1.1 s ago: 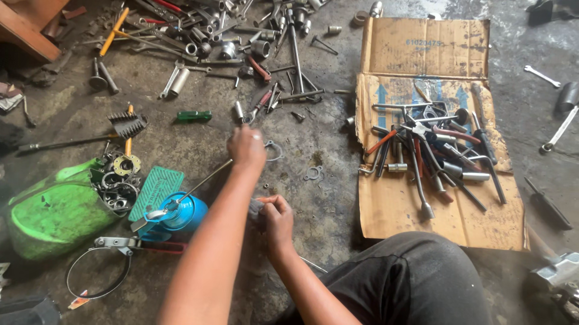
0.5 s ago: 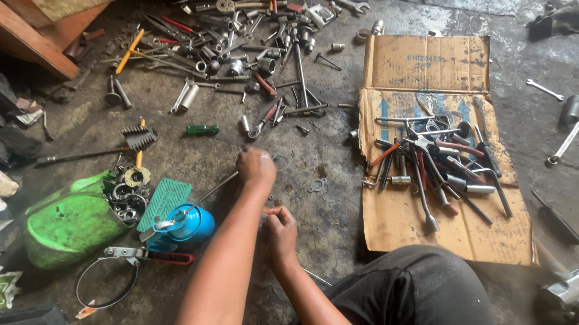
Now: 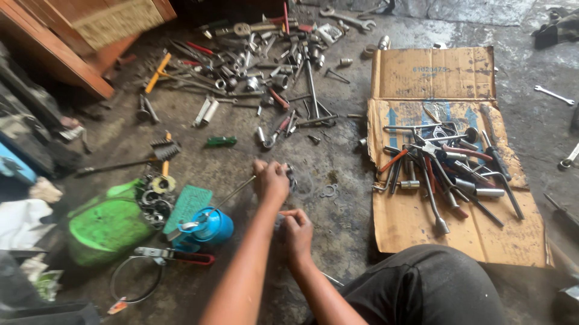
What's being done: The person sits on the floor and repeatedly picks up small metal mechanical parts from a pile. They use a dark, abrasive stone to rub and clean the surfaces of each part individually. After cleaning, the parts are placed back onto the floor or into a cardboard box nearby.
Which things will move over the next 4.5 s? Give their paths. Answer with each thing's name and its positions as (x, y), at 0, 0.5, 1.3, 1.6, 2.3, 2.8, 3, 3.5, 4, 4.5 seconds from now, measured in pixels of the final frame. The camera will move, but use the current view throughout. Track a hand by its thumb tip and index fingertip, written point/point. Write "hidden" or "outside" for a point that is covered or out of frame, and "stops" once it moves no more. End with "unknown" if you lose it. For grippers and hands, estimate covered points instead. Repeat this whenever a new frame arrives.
dark gray abrasive stone: (280, 226) (310, 241) (407, 228) (401, 221) (379, 221) (380, 223) (357, 224) (339, 229) (329, 243) (331, 229)
black metal bracket part: (289, 175) (294, 188) (284, 210) (277, 200) stops
small metal pin: hidden hidden hidden (284, 244) (301, 232) (304, 219) (305, 214) (320, 222) (306, 216) (309, 216)
left hand: (284, 164)/(279, 170) (297, 179)/(300, 180) (276, 224)/(281, 224) (296, 244)/(289, 246) (299, 238)/(295, 235) (272, 206)/(281, 200) (303, 219)/(312, 220) (318, 228)/(320, 219) (306, 219)/(304, 208) (311, 215)/(310, 211)
right hand: (286, 218)/(282, 216) (324, 238)/(319, 231) (424, 232)/(415, 221) (420, 223)/(409, 208) (392, 220)/(381, 200) (393, 220)/(382, 201) (371, 224)/(364, 210) (339, 233)/(341, 218) (335, 248)/(326, 234) (328, 234)/(329, 221)

